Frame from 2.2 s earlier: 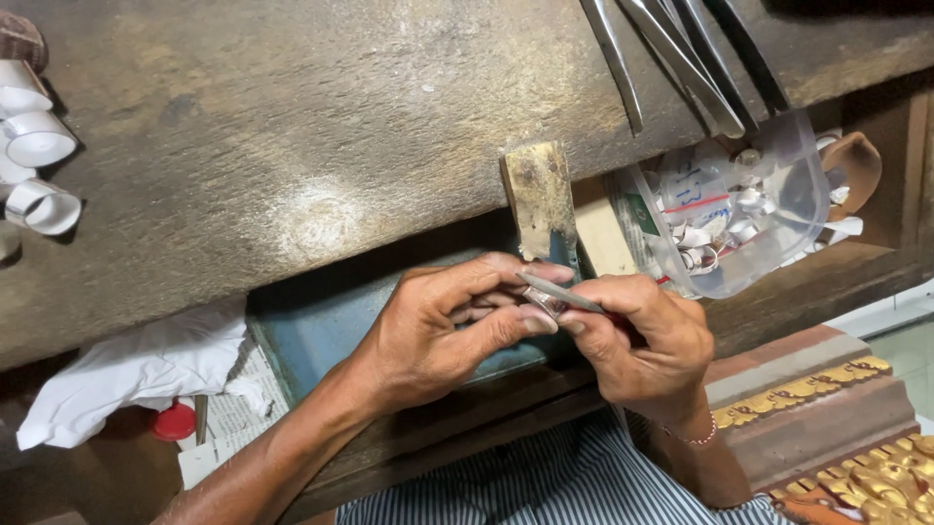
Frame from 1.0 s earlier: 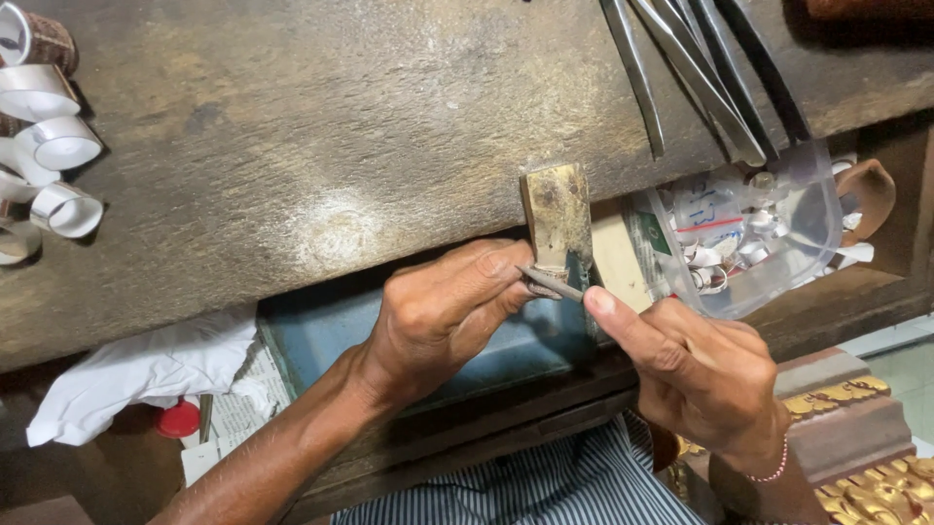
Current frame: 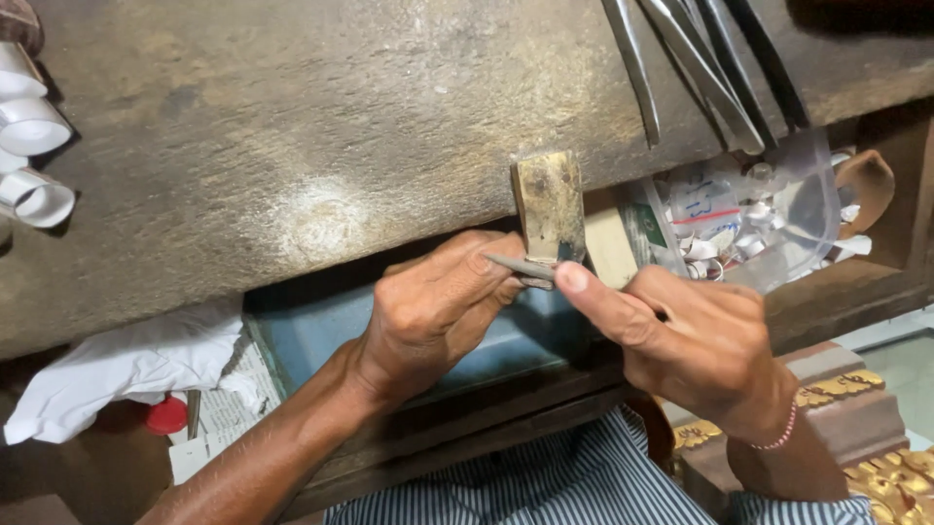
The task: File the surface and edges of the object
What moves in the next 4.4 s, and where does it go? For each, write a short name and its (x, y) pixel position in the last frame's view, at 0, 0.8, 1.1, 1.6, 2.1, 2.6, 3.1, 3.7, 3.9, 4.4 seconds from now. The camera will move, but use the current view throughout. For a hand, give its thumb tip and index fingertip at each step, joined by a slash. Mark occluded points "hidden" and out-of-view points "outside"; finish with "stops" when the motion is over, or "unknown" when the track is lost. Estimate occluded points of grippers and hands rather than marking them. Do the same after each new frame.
small pointed metal file: (534, 270) (554, 280) (546, 278) (591, 282) (558, 280) (559, 288) (542, 282) (520, 272) (558, 282) (532, 270)
right hand: (631, 290)/(568, 277) (640, 301)/(598, 289) (621, 301)/(588, 292) (686, 291)/(634, 294) (641, 301)/(597, 285) (623, 320)/(600, 295) (604, 306)/(583, 291) (637, 284)/(557, 278) (651, 295)/(599, 286) (611, 303)/(574, 278)

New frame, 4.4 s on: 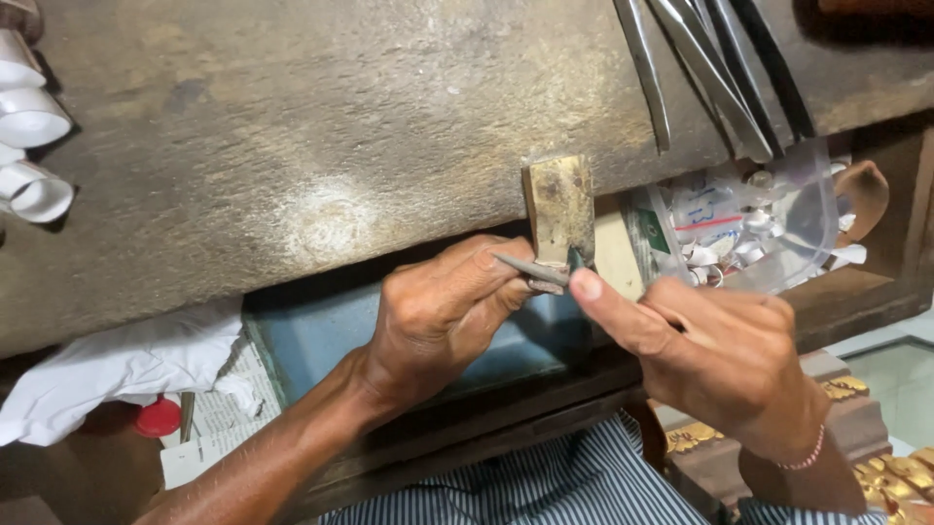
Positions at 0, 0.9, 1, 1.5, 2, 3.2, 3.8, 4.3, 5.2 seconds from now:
wide patterned silver ring: (547, 277) (546, 276) (551, 272) (551, 276) (565, 289) (583, 294) (586, 299) (559, 285) (554, 287)
small pointed metal file: (543, 273) (543, 262) (570, 278) (533, 246) (578, 275) (609, 257) (595, 294) (618, 272) (561, 263)
left hand: (534, 282)/(545, 263) (542, 280)/(555, 255) (534, 280)/(537, 261) (535, 279)/(545, 261) (564, 301)/(563, 286) (589, 335)/(578, 284) (587, 333)/(596, 271) (554, 302)/(539, 269) (557, 304)/(543, 272)
right hand: (621, 306)/(586, 281) (650, 286)/(585, 271) (662, 298)/(610, 285) (634, 275)/(579, 254) (594, 308)/(609, 276) (619, 281)/(614, 270) (616, 304)/(609, 300) (656, 304)/(634, 277) (624, 311)/(606, 273)

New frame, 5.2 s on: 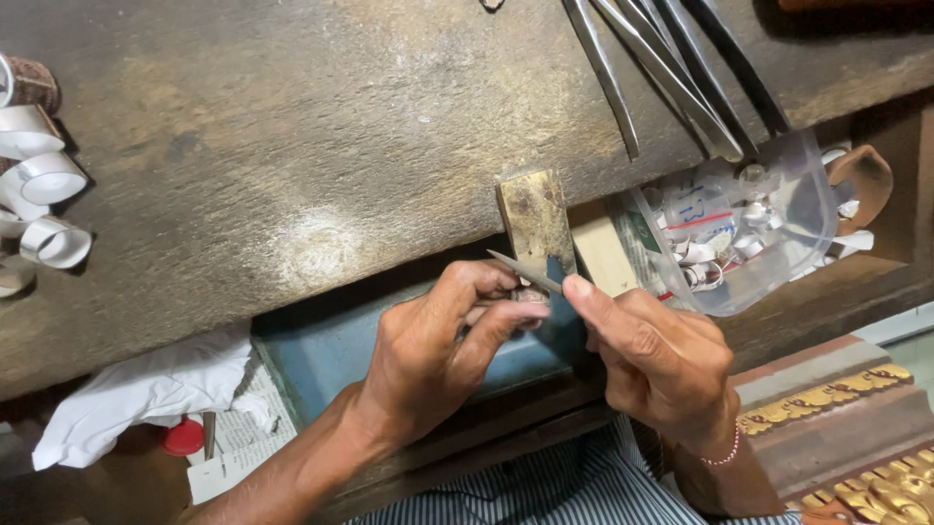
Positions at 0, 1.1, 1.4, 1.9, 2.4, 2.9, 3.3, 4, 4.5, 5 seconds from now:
small pointed metal file: (536, 277) (552, 275) (550, 283) (543, 288) (537, 289) (534, 285) (538, 281) (548, 297) (519, 305) (533, 306)
left hand: (534, 318)/(518, 288) (528, 312)/(512, 282) (529, 312)/(511, 283) (528, 307)/(519, 271) (521, 306)/(499, 284) (523, 303)/(517, 278) (514, 304)/(517, 281) (503, 300)/(501, 280) (502, 303)/(509, 294) (501, 302)/(508, 292)
right hand: (600, 322)/(579, 285) (600, 322)/(595, 278) (608, 324)/(595, 287) (606, 318)/(586, 290) (605, 317)/(576, 295) (601, 317)/(573, 291) (603, 314)/(576, 290) (617, 336)/(586, 312) (616, 326)/(562, 312) (626, 321)/(572, 315)

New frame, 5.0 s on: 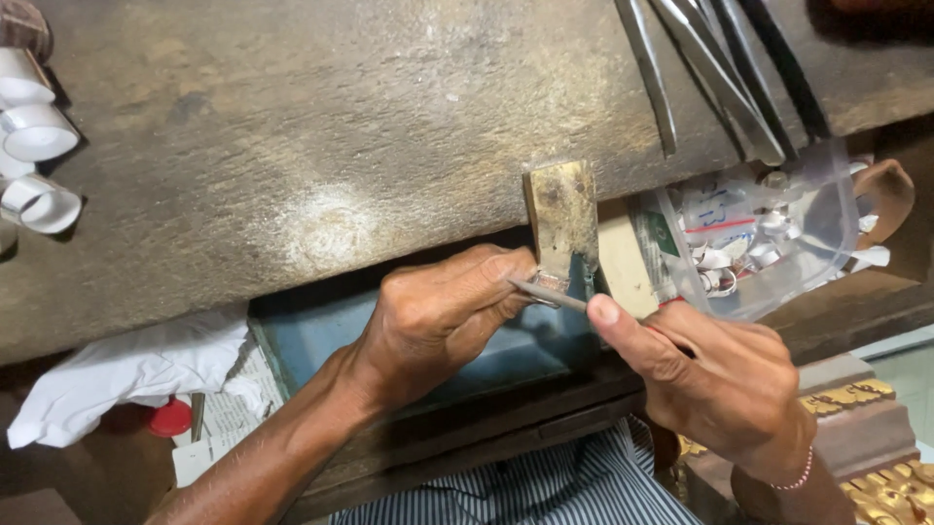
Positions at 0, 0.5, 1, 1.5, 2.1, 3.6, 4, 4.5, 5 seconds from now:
small pointed metal file: (559, 298) (546, 293) (529, 284) (546, 291) (540, 290) (533, 264) (574, 290) (545, 261) (544, 266)
left hand: (530, 291)/(538, 281) (524, 289)/(532, 282) (529, 290)/(531, 274) (528, 286)/(531, 277) (533, 292)/(542, 265) (537, 288)/(545, 264) (536, 285)/(540, 265) (541, 287)/(547, 259) (535, 289)/(547, 270)
right hand: (654, 319)/(601, 309) (642, 330)/(593, 305) (638, 319)/(576, 297) (633, 313)/(594, 305) (642, 325)/(587, 297) (628, 298)/(575, 273) (645, 328)/(616, 308) (635, 294)/(590, 268) (636, 310)/(588, 277)

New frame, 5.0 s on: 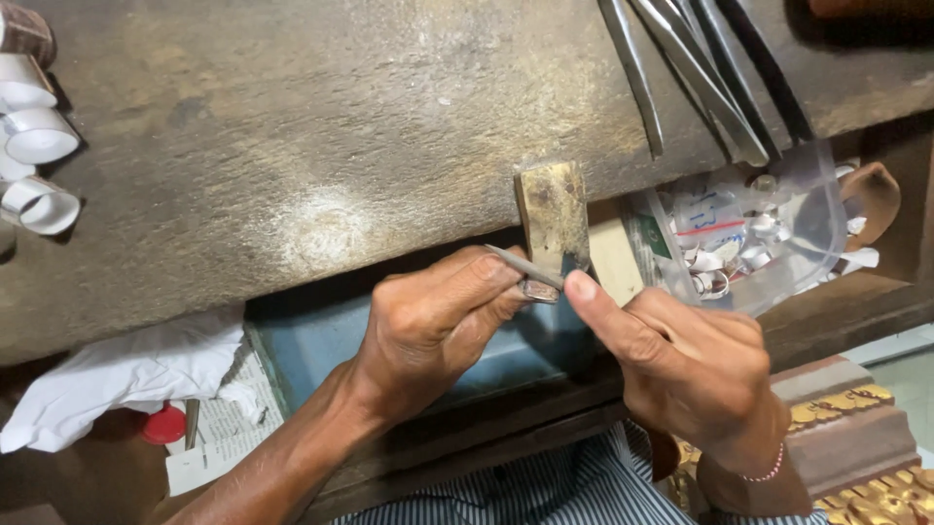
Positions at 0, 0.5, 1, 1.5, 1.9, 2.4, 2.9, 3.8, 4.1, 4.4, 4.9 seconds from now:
small pointed metal file: (536, 271) (538, 276) (528, 264) (539, 313) (537, 317) (528, 308) (524, 308) (542, 303) (541, 302) (544, 294) (565, 297)
left hand: (526, 294)/(538, 275) (534, 290)/(542, 266) (532, 294)/(540, 270) (537, 313)/(559, 290) (540, 306)/(554, 309) (528, 297)/(521, 330) (526, 296)/(516, 324) (530, 301)/(539, 287) (541, 325)/(538, 269) (539, 316)/(547, 283) (544, 321)/(538, 289)
right hand: (626, 314)/(578, 282) (629, 308)/(578, 286) (594, 292)/(565, 266) (573, 323)/(577, 295) (567, 320)/(578, 302) (555, 317)/(575, 294) (556, 314)/(581, 291) (559, 314)/(580, 296) (567, 312)/(583, 296) (569, 309)/(577, 292) (602, 319)/(605, 288)

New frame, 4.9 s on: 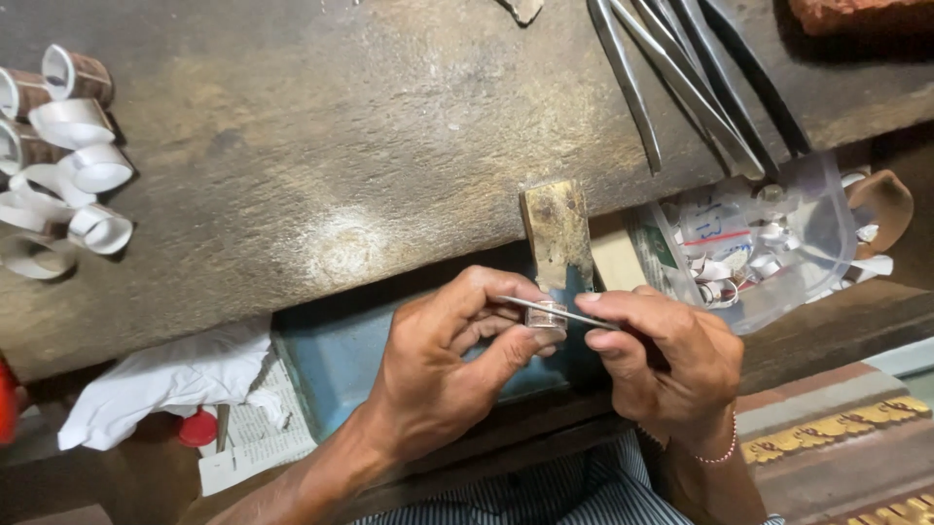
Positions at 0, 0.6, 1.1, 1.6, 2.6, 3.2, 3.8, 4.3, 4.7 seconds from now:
wide patterned silver ring: (546, 316) (557, 324) (566, 325) (568, 335) (555, 311) stops
small pointed metal file: (563, 314) (578, 284) (582, 290) (580, 306) (547, 311) (543, 306) (531, 292) (560, 314) (572, 316)
left hand: (542, 337)/(536, 306) (551, 328)/(553, 313) (563, 333)/(552, 316) (567, 339)/(565, 317) (538, 316)/(547, 303) (540, 313)/(540, 307) (537, 311)/(549, 295) (533, 312)/(544, 297) (534, 311)/(537, 296)
right hand: (598, 335)/(602, 305) (622, 319)/(625, 290) (624, 338)/(630, 307) (649, 350)/(614, 326) (657, 336)/(588, 316) (637, 327)/(582, 313) (628, 320)/(573, 299) (648, 332)/(595, 322) (664, 334)/(609, 332)

